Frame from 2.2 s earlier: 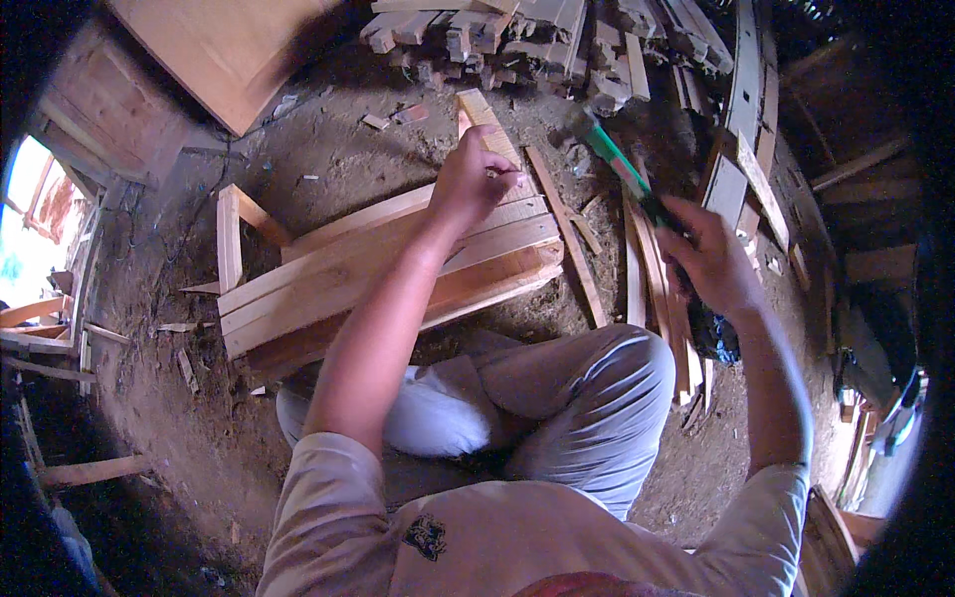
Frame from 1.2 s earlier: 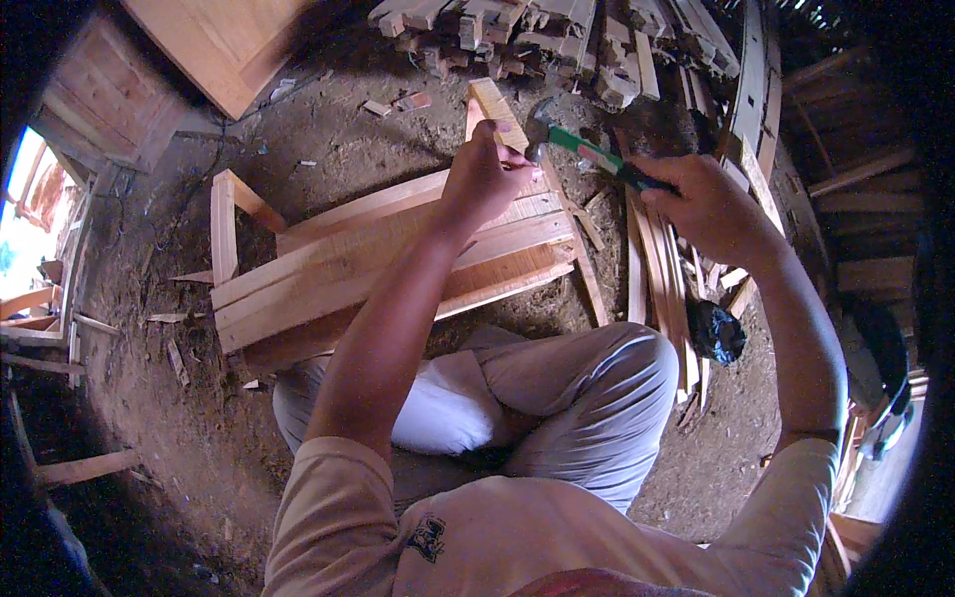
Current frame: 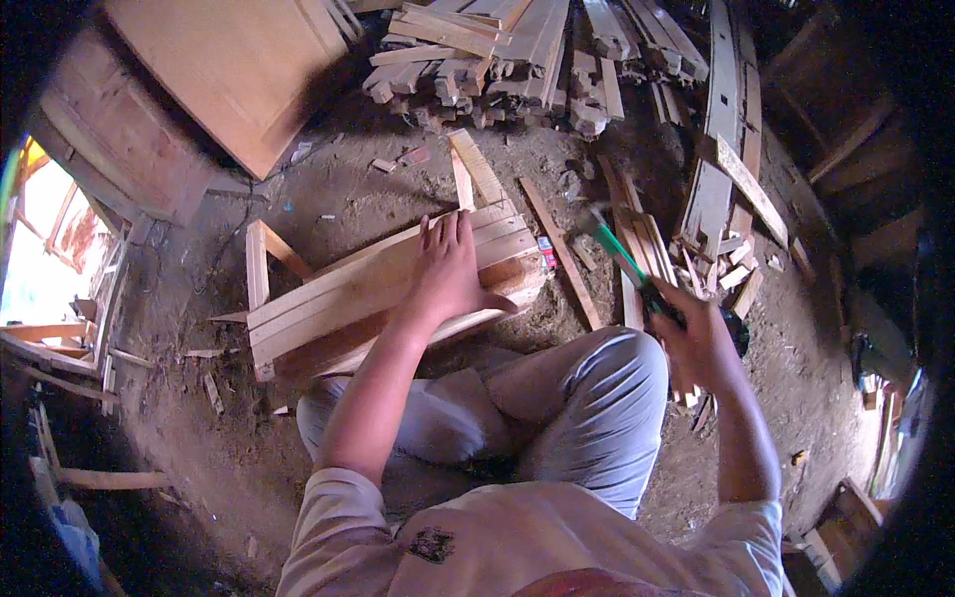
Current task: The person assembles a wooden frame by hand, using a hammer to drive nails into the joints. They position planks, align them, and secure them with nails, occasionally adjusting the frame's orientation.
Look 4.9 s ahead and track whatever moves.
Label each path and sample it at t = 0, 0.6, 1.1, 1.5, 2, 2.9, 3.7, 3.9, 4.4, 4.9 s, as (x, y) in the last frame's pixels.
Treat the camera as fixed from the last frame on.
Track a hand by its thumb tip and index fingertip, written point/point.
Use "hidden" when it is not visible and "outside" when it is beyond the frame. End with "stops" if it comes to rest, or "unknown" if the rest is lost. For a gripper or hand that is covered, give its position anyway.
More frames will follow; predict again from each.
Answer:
green and black claw hammer: (627, 264) (549, 150) (549, 142) (560, 115) (550, 183) (555, 97) (550, 186) (555, 93) (552, 188) (552, 125)
left hand: (512, 303)/(461, 208) (523, 285)/(471, 213) stops
right hand: (661, 322)/(656, 283) (589, 195)/(576, 165) (591, 171)/(575, 133) (601, 173)/(592, 138) (590, 200)/(570, 169) (593, 155)/(588, 130) (596, 205)/(579, 172) (600, 157)/(590, 123) (590, 196)/(576, 169) (595, 174)/(582, 135)

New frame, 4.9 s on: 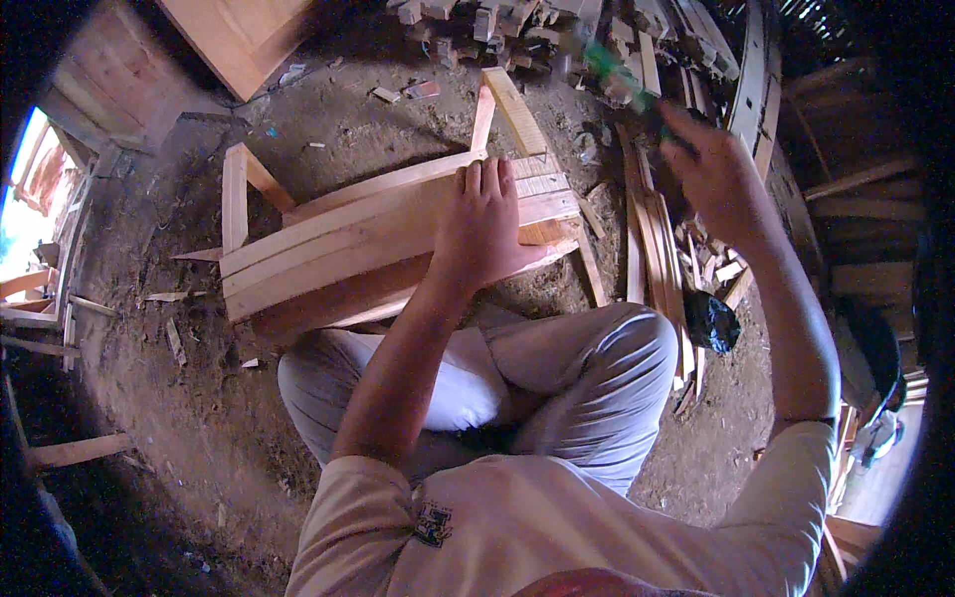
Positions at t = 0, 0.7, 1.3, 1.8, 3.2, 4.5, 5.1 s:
green and black claw hammer: (628, 90) (643, 212) (619, 145) (647, 70) (643, 116) (693, 73) (661, 81)
right hand: (665, 153)/(656, 109) (677, 249)/(675, 230) (685, 180)/(670, 141) (693, 163)/(686, 130) (692, 175)/(682, 131) (710, 170)/(710, 125) (707, 164)/(705, 123)

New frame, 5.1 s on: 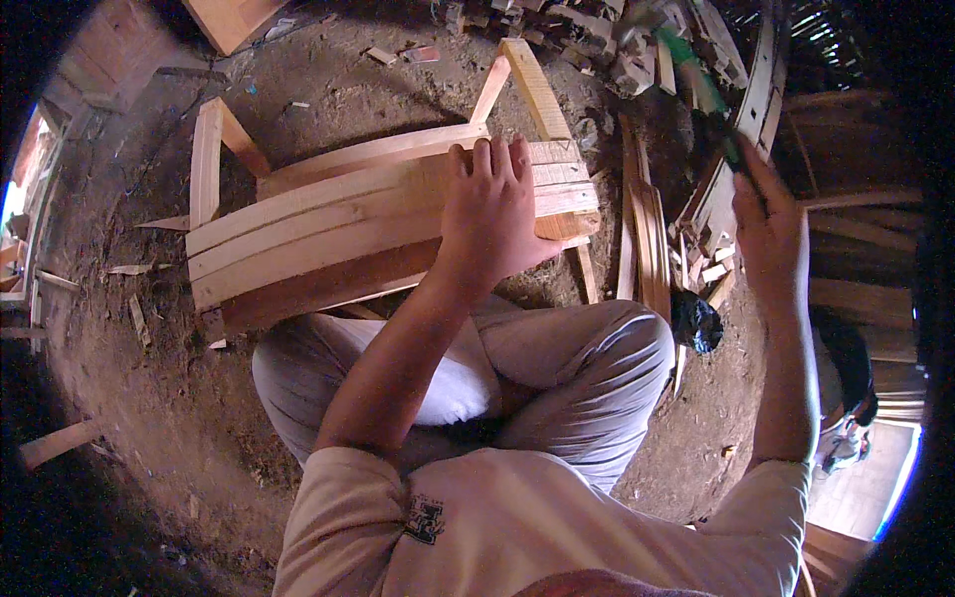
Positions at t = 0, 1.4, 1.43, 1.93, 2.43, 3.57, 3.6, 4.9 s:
green and black claw hammer: (704, 90) (695, 109) (717, 91) (634, 178) (702, 123) (686, 129) (704, 119) (679, 149)
right hand: (738, 182)/(740, 141) (736, 197)/(735, 158) (735, 197)/(737, 159) (699, 233)/(693, 191) (726, 211)/(730, 174) (721, 225)/(724, 180) (730, 221)/(735, 176) (707, 245)/(714, 200)

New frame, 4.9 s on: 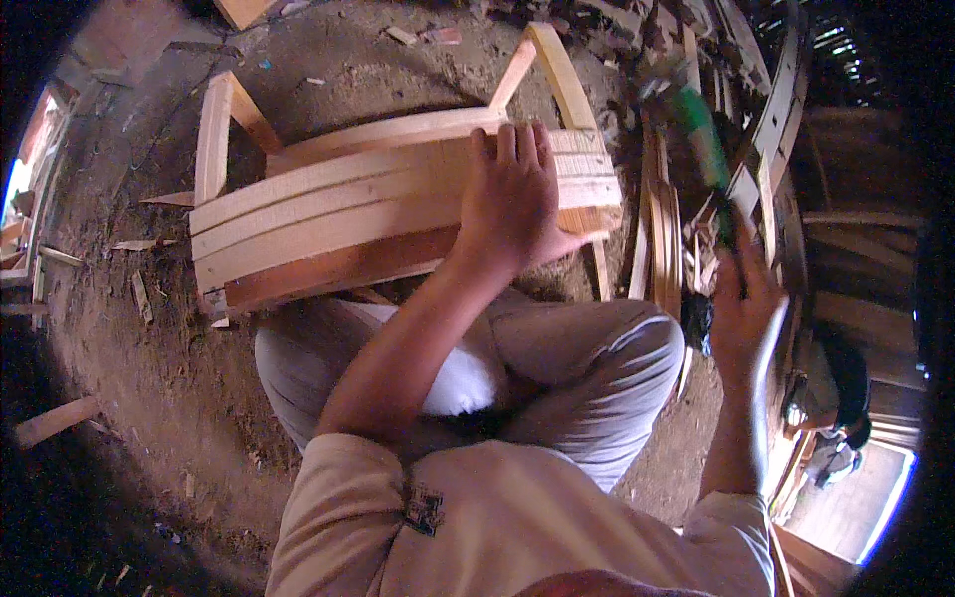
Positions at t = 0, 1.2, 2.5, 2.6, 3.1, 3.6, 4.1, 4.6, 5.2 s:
green and black claw hammer: (707, 152) (757, 149) (686, 171) (764, 151) (710, 176) (670, 282) (678, 276) (677, 278) (675, 262)
slatted wooden frame: (401, 196) (403, 197) (401, 199) (400, 197) (407, 193) (383, 186) (398, 179) stops
left hand: (583, 224)/(537, 126) (581, 230)/(540, 128) (579, 227)/(534, 124) (578, 231)/(531, 125) (571, 229)/(541, 125) (571, 233)/(538, 118) (497, 144)/(491, 129) (486, 172)/(482, 164) (226, 75)/(226, 68)
right hand: (729, 252)/(738, 206) (733, 252)/(757, 209) (697, 267)/(713, 219) (733, 260)/(760, 217) (690, 267)/(716, 223) (658, 328)/(650, 326) (662, 321)/(657, 320) (656, 324)/(653, 319) (653, 305)/(644, 312)

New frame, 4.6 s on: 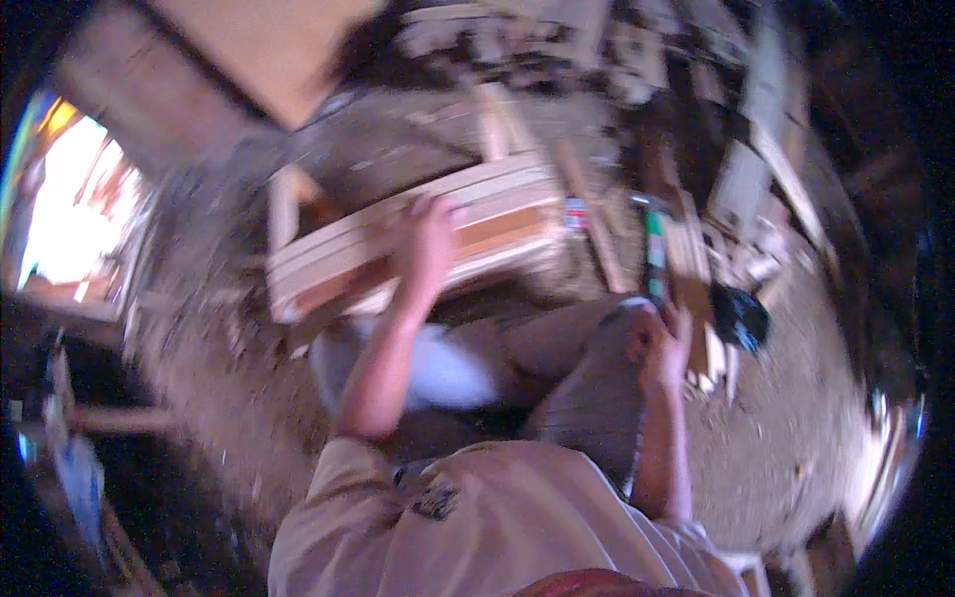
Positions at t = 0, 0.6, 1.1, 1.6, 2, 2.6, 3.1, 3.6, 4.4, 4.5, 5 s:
green and black claw hammer: (655, 257) (647, 242) (461, 136) (288, 201) stops
slatted wooden frame: (418, 231) (418, 231) (418, 231) (420, 246) (414, 249) (403, 252) (394, 251) (385, 250) (367, 255) (367, 255) (356, 255)
small steel nail: hidden (272, 178) (254, 246) (281, 263) (282, 262) (286, 265) (281, 259) stops
left hand: (455, 212)/(453, 207) (276, 181)/(276, 176) (248, 255)/(248, 253) (275, 265)/(268, 259) (280, 259)/(274, 255) (283, 261)/(278, 258) (283, 264)/(277, 255) (285, 264)/(279, 258) stops
right hand: (645, 306)/(644, 303) (635, 288)/(632, 297) (482, 206)/(490, 209) (317, 232)/(329, 223) stops

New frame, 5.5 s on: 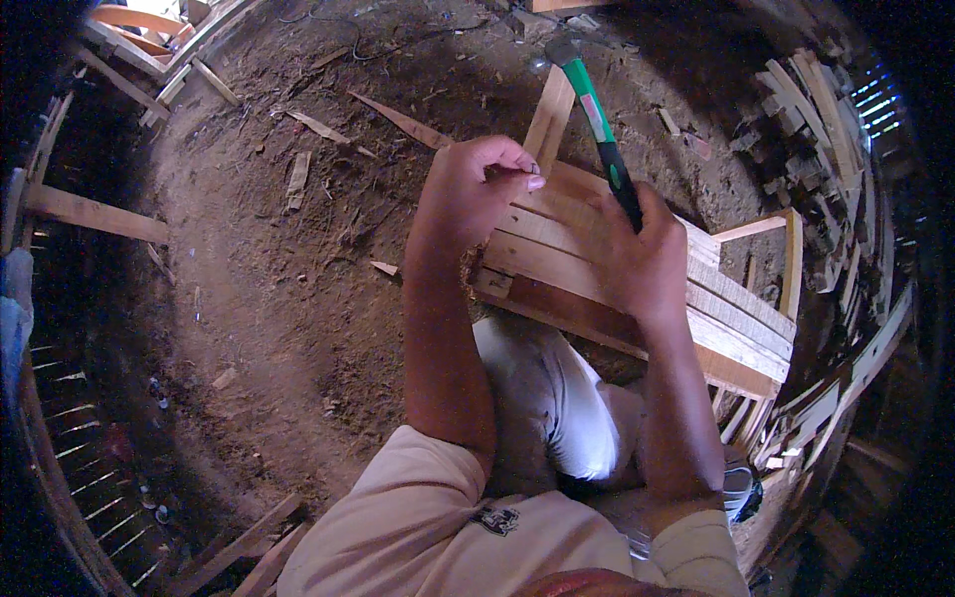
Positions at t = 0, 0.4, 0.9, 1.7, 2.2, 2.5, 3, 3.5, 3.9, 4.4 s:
green and black claw hammer: (598, 122) (639, 164) (650, 132) (637, 162) (632, 190) (710, 182) (792, 235) (639, 158) stops
left hand: (541, 185)/(530, 173) (539, 182)/(530, 171) (536, 183)/(530, 170) (536, 184)/(530, 173) (536, 187)/(530, 174) (540, 188)/(528, 174) (678, 284)/(649, 180) (659, 328)/(631, 221) stops
right hand: (610, 199)/(618, 198) (702, 255)/(707, 223) (720, 234)/(718, 190) (715, 251)/(716, 208) (706, 262)/(712, 222) (752, 294)/(751, 261) (803, 348)/(804, 307) (716, 251)/(704, 197) (719, 238)/(707, 184) (715, 231)/(700, 171)

